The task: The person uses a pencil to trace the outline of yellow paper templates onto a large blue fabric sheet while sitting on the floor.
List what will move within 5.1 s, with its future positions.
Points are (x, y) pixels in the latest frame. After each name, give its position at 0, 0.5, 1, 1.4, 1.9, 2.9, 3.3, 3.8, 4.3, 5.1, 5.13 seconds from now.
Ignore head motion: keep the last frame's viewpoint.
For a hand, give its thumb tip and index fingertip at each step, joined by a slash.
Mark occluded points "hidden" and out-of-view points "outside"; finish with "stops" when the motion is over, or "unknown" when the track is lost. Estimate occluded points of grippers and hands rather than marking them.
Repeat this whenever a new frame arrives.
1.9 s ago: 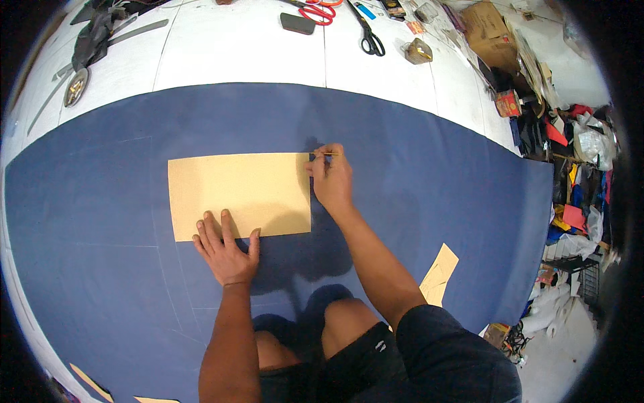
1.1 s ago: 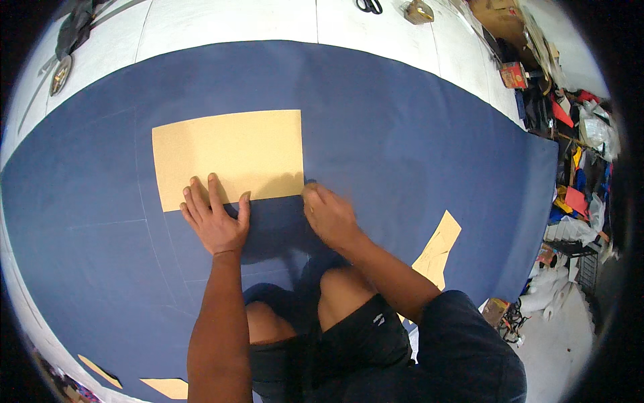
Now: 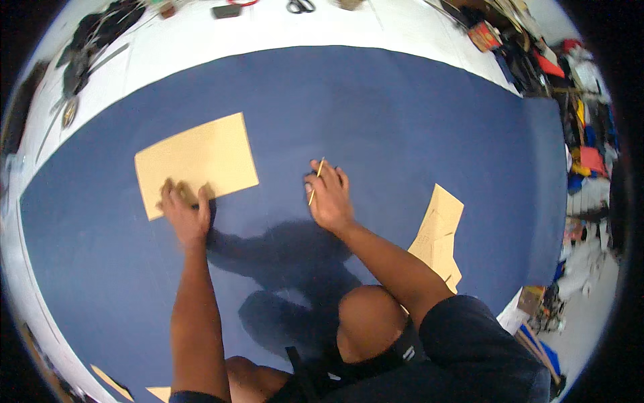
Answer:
thin yellow pencil: (316, 181) (317, 160) (333, 136) (297, 238) (262, 340) (290, 213) (208, 360) (196, 321) (161, 324) outside outside
medium rectangular yellow paper template: (197, 163) (247, 252) (247, 252) (247, 252) (247, 252) (251, 233) (152, 330) (152, 330) (143, 332) (138, 360) (138, 360)
left hand: (200, 191)/(178, 184) (260, 308)/(244, 284) outside (271, 402)/(238, 398) (268, 397)/(233, 392) (268, 397)/(233, 392) (261, 399)/(233, 396) outside outside outside outside
right hand: (308, 188)/(307, 179) (310, 170)/(312, 157) (319, 145)/(323, 127) (262, 167)/(261, 144) (275, 348)/(269, 342) (278, 224)/(281, 208) (221, 364)/(213, 357) (214, 329)/(206, 319) (163, 331)/(156, 319) outside/(263, 402) outside

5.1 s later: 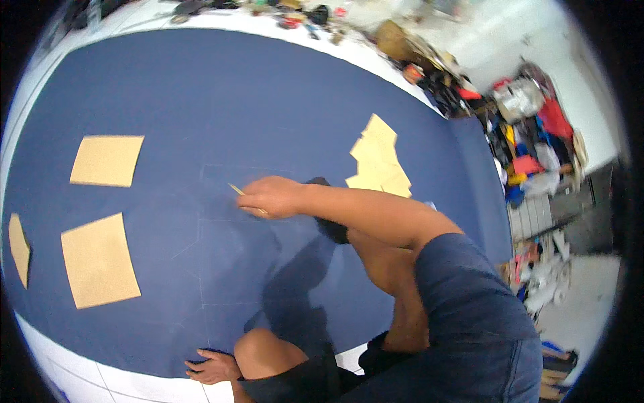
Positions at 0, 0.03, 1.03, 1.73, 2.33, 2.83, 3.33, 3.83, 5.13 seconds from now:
thin yellow pencil: (238, 190) (254, 188) (415, 241) (405, 236) (424, 217) (394, 197) (385, 184) (402, 212) hidden
clear plastic bag: (431, 206) (431, 206) (450, 259) (442, 253) (458, 255) stops
small rectangular yellow paper template: hidden hidden (396, 193) (396, 193) (396, 193) (402, 204) (424, 224) stops
large rectangular yellow paper template: hidden hidden (399, 177) (399, 177) (399, 177) (399, 177) (408, 180) (412, 194) (419, 206)
left hand: (195, 350)/(182, 363) (192, 349)/(179, 362) (182, 329)/(168, 333) (340, 270)/(333, 255) unknown
right hand: (246, 209)/(243, 205) (265, 210)/(261, 206) (415, 245)/(413, 241) (400, 244)/(400, 235) (416, 224)/(418, 218) (389, 204)/(391, 196) (376, 196)/(384, 184) (397, 222)/(399, 216) (423, 224)/(419, 222)

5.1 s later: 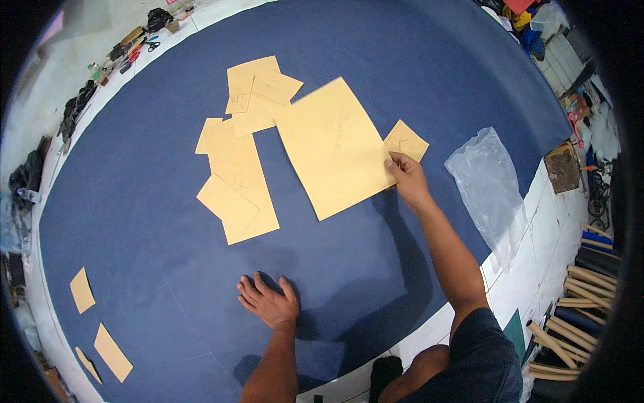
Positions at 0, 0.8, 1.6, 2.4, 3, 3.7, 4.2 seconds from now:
thin yellow pencil: hidden hidden (220, 194) (234, 216) (245, 233) (250, 239) (265, 240)
large rectangular yellow paper template: (334, 147) (321, 174) (218, 283) (207, 292) (260, 362) (249, 379) (250, 392)
long yellow paper template: (243, 177) (243, 177) (242, 165) (285, 155) (312, 122) stops
short yellow paper template: (226, 204) (226, 204) (221, 198) (272, 198) (306, 187) stops
left hand: (281, 280)/(253, 275) (281, 281)/(254, 275) (290, 278)/(262, 273) (268, 291)/(238, 290) (273, 387)/(264, 387) (271, 398)/outside (163, 324)/(154, 329)
right hand: (386, 160)/(383, 156) (366, 198)/(362, 197) (226, 219)/(225, 205) (275, 194)/(271, 180) (252, 257)/(241, 241) (257, 258)/(249, 246) (270, 264)/(261, 250)

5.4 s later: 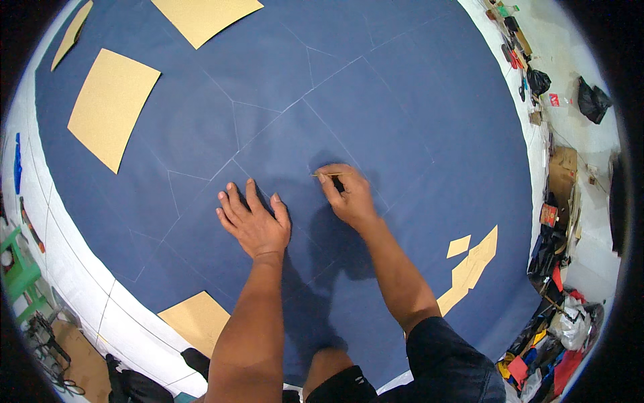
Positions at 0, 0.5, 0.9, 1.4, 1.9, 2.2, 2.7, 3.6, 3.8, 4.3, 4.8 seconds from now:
thin yellow pencil: (326, 174) (334, 166) (339, 164) (341, 162) (379, 122) (380, 123) (387, 120) (389, 118) (407, 111) (421, 88) (426, 88)
right hand: (323, 178)/(323, 172) (329, 170)/(328, 166) (335, 166)/(335, 162) (336, 165)/(336, 161) (371, 121)/(372, 119) (370, 123)/(371, 121) (378, 118)/(378, 116) (382, 116)/(380, 113) (395, 107)/(393, 107) (414, 86)/(412, 86) (420, 84)/(418, 84)

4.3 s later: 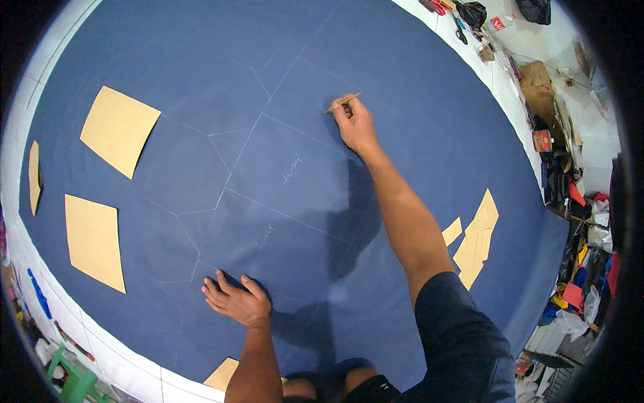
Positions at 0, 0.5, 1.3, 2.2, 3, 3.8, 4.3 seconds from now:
thin yellow pencil: (343, 102) (348, 99) (350, 97) (371, 104) (368, 94) (359, 60) (360, 59)
right hand: (334, 105)/(334, 104) (339, 99)/(339, 99) (342, 96)/(342, 97) (364, 100)/(361, 100) (357, 92)/(357, 91) (354, 62)/(354, 62) (355, 61)/(356, 61)

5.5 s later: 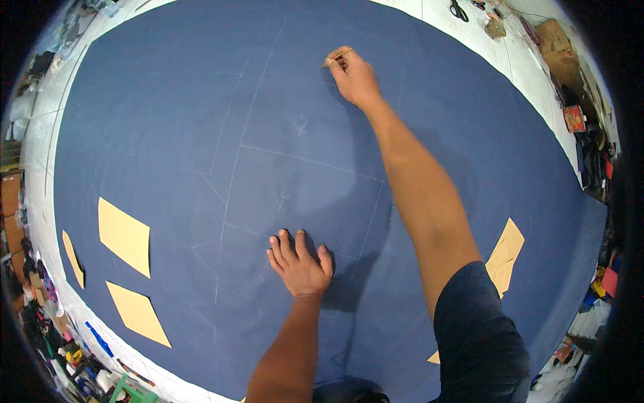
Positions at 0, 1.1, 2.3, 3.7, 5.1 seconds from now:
thin yellow pencil: (336, 57) (341, 52) (276, 108) (288, 88) (300, 54)
right hand: (328, 60)/(331, 58) (331, 55)/(333, 54) (270, 113)/(273, 110) (280, 94)/(282, 92) (294, 57)/(298, 55)

